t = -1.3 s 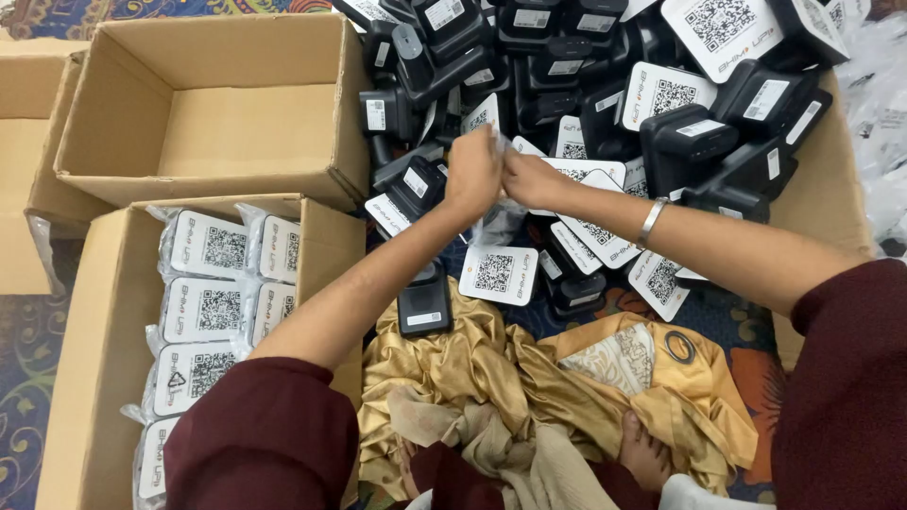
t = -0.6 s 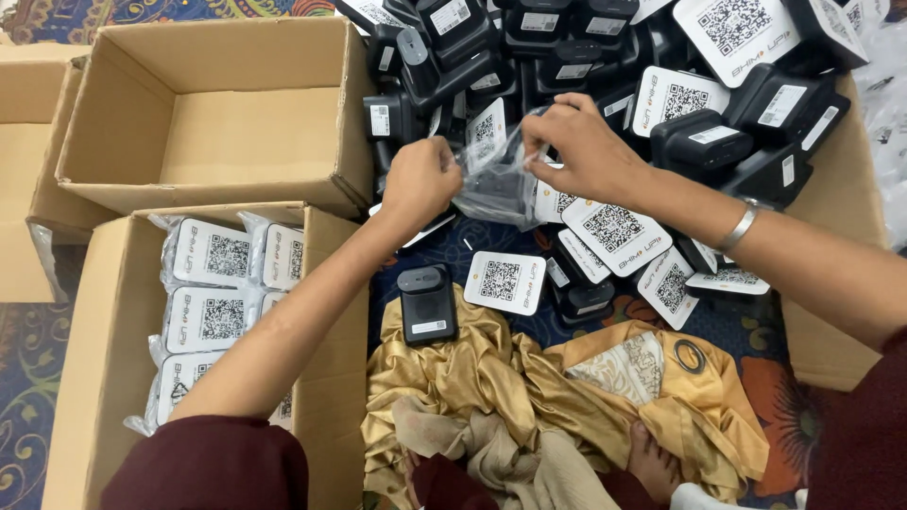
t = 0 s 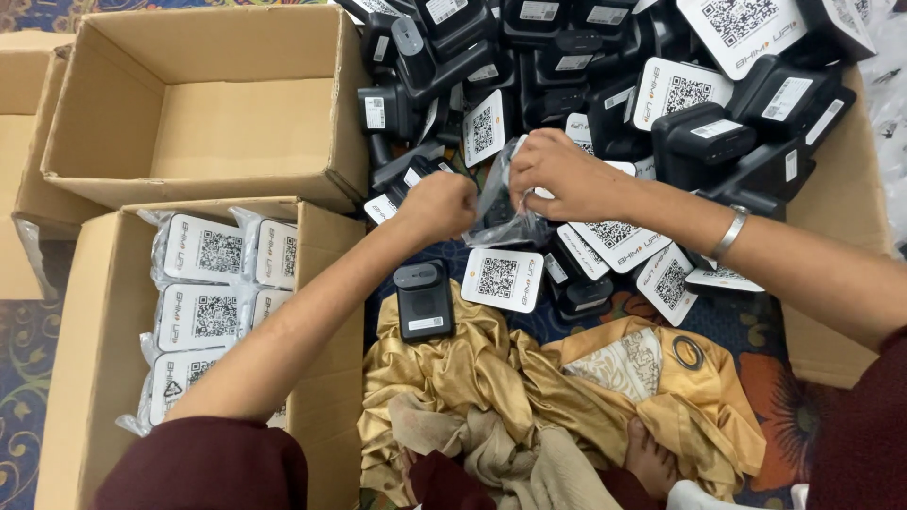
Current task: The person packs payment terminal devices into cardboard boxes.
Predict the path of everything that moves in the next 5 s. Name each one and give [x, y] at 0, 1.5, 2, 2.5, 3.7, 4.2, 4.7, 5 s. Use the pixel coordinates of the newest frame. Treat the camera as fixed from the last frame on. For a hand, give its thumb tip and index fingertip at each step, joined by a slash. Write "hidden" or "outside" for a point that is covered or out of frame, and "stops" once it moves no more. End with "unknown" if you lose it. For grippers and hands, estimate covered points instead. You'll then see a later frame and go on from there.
QR payment terminal in clear bag: [505, 220] [501, 231] [522, 243] [469, 235] [151, 506] [215, 476] outside outside
left hand: [467, 213]/[465, 212] [490, 206]/[490, 217] [524, 253]/[525, 205] [450, 216]/[431, 207] [111, 503]/[132, 471] [209, 462]/[194, 464] [389, 202]/[370, 177] [589, 119]/[580, 84]
right hand: [529, 206]/[528, 215] [500, 196]/[496, 196] [523, 213]/[517, 215] [517, 187]/[537, 192] [219, 451]/[138, 430] [258, 416]/[205, 439] [394, 206]/[379, 182] [553, 130]/[550, 112]

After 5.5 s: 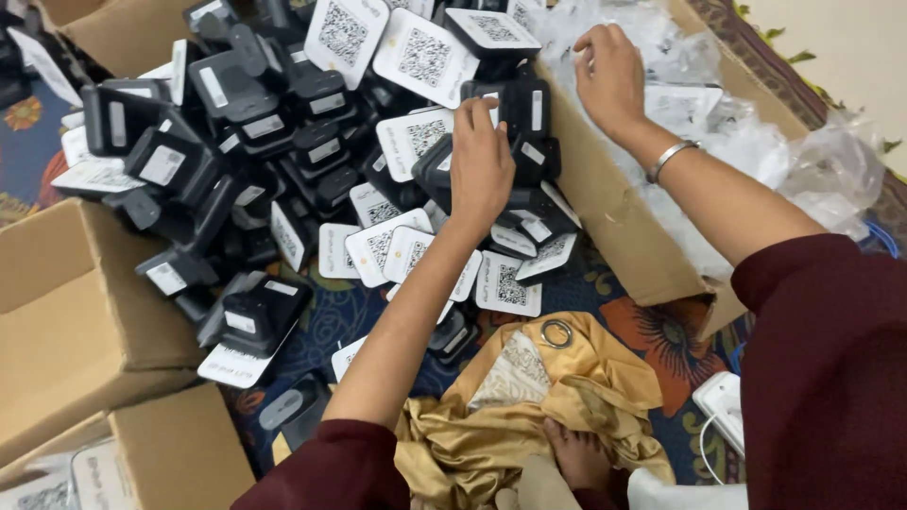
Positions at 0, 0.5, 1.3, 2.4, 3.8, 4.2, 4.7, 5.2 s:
black payment terminal with white QR face: [349, 360] [349, 360] [349, 360] [349, 360] [349, 360] [349, 360] [349, 360] [378, 351]
clear plastic bag: hidden [638, 114] [397, 93] [217, 198] [236, 212] [215, 230] [190, 231] [217, 238]
left hand: [500, 125]/[493, 100] [545, 145]/[540, 128] [329, 111]/[377, 138] [106, 192]/[136, 198] [135, 215]/[105, 213] [297, 173]/[247, 158] [139, 214]/[98, 205] [184, 220]/[162, 204]
right hand: [580, 60]/[581, 50] [645, 113]/[657, 105] outside/[427, 2] [285, 141]/[311, 155] [305, 205]/[266, 121] [305, 261]/[250, 150] [349, 303]/[345, 275] [376, 348]/[344, 323]

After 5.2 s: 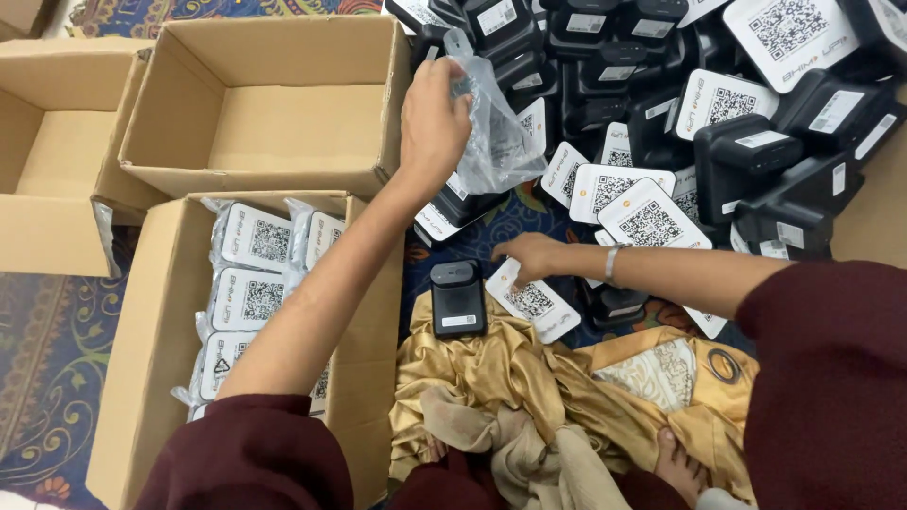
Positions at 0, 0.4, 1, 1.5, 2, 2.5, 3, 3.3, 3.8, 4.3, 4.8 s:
black payment terminal with white QR face: [531, 299] [589, 164] [609, 84] [570, 134] [499, 182] [501, 255] [513, 258] [512, 256] [506, 249] [523, 257] [483, 158]
clear plastic bag: [492, 125] [481, 127] [538, 167] [538, 187] [504, 170] [505, 236] [522, 230] [520, 218] [510, 233] [526, 250] [486, 155]
left hand: [464, 95]/[460, 71] [440, 90]/[464, 53] [492, 80]/[518, 48] [497, 137]/[518, 91] [560, 151]/[580, 96] [500, 189]/[502, 186] [493, 172]/[504, 164] [463, 158]/[457, 126] [516, 204]/[508, 196] [533, 261]/[540, 200] [455, 147]/[443, 150]
right hand: [519, 294]/[499, 255] [607, 136]/[600, 154] [665, 45]/[621, 74] [603, 117]/[590, 131] [542, 188]/[541, 167] [514, 219]/[515, 219] [579, 219]/[563, 208] [592, 171]/[607, 138] [517, 209]/[511, 191] [534, 217]/[533, 204] [512, 114]/[529, 93]

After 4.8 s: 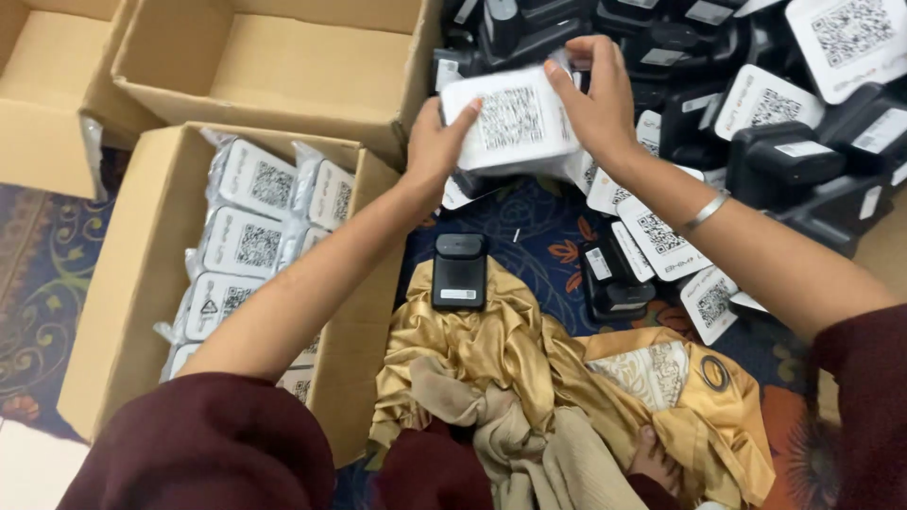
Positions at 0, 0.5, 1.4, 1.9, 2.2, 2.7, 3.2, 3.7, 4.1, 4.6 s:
black payment terminal with white QR face: [510, 120] [315, 142] [274, 168] [294, 191] stops
clear plastic bag: [513, 118] [315, 140] [273, 168] [289, 191] stops
clear plastic bag: hidden hidden hidden hidden hidden hidden hidden [693, 99] [605, 96] [500, 53]
left hand: [479, 106]/[464, 108] [330, 188]/[318, 175] [314, 192]/[287, 197] [556, 58]/[541, 9] outside outside outside outside outside [414, 15]/[433, 33]
right hand: [546, 74]/[567, 53] [356, 148]/[348, 122] [336, 165]/[313, 139] outside unknown

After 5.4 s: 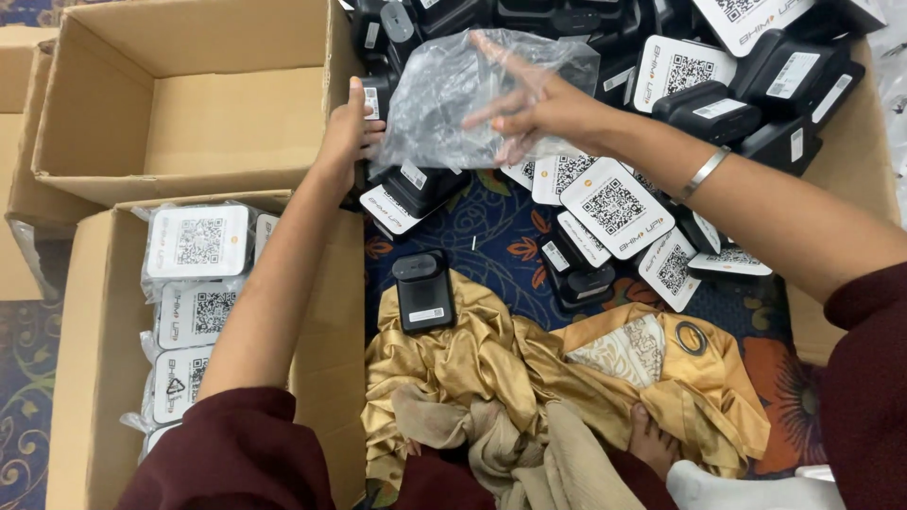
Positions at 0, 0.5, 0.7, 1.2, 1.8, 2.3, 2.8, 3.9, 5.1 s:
black payment terminal with white QR face: [424, 290] [424, 290] [424, 290] [424, 290] [424, 290] [431, 286] [441, 267] [570, 92] [492, 228]
clear plastic bag: [475, 99] [434, 111] [444, 105] [453, 104] [382, 106] [405, 106] [409, 108] [488, 170] [505, 195]
left hand: [360, 85]/[380, 113] [338, 76]/[349, 92] [346, 66]/[328, 79] [466, 62]/[458, 56] [326, 84]/[330, 70] [368, 84]/[371, 85] [383, 104]/[379, 80] [479, 115]/[482, 58] [527, 159]/[520, 95]
right hand: [496, 127]/[483, 33] [502, 136]/[478, 58] [505, 147]/[510, 22] [499, 143]/[476, 41] [425, 334]/[450, 281] [423, 328]/[438, 270] [452, 316]/[467, 263] [650, 30]/[616, 59] [515, 166]/[511, 159]

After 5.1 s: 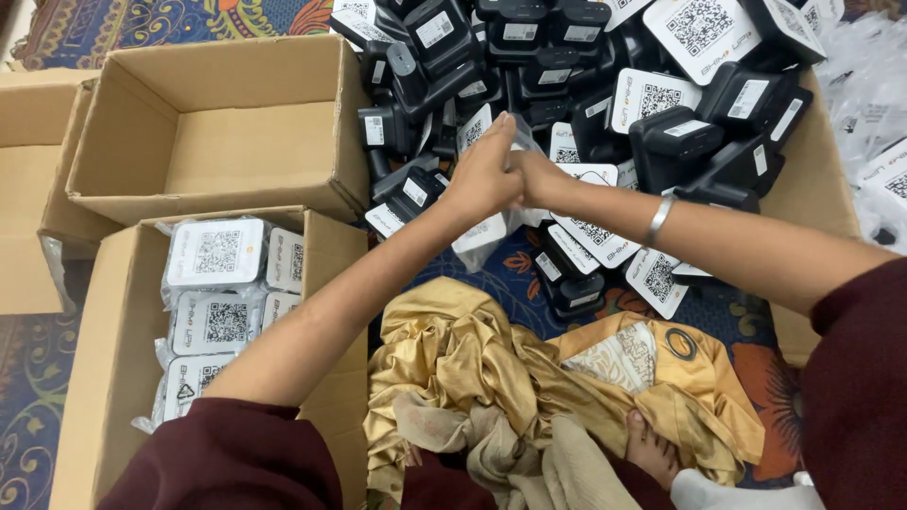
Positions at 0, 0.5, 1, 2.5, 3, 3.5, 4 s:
black payment terminal with white QR face: [482, 234] [474, 254] [465, 260] [493, 270] [478, 259] [262, 249] [185, 358]
clear plastic bag: [496, 213] [480, 244] [469, 235] [499, 267] [476, 253] [277, 232] [211, 341]
left hand: [514, 177]/[506, 122] [470, 202]/[477, 193] [434, 188]/[447, 187] [505, 265]/[493, 230] [465, 234]/[453, 240] [295, 280]/[282, 266] [236, 356]/[238, 354]
right hand: [505, 186]/[501, 181] [487, 214]/[480, 214] [514, 233]/[504, 221] [503, 224]/[494, 230] [465, 190]/[465, 193] [297, 261]/[303, 244] [251, 336]/[233, 299]

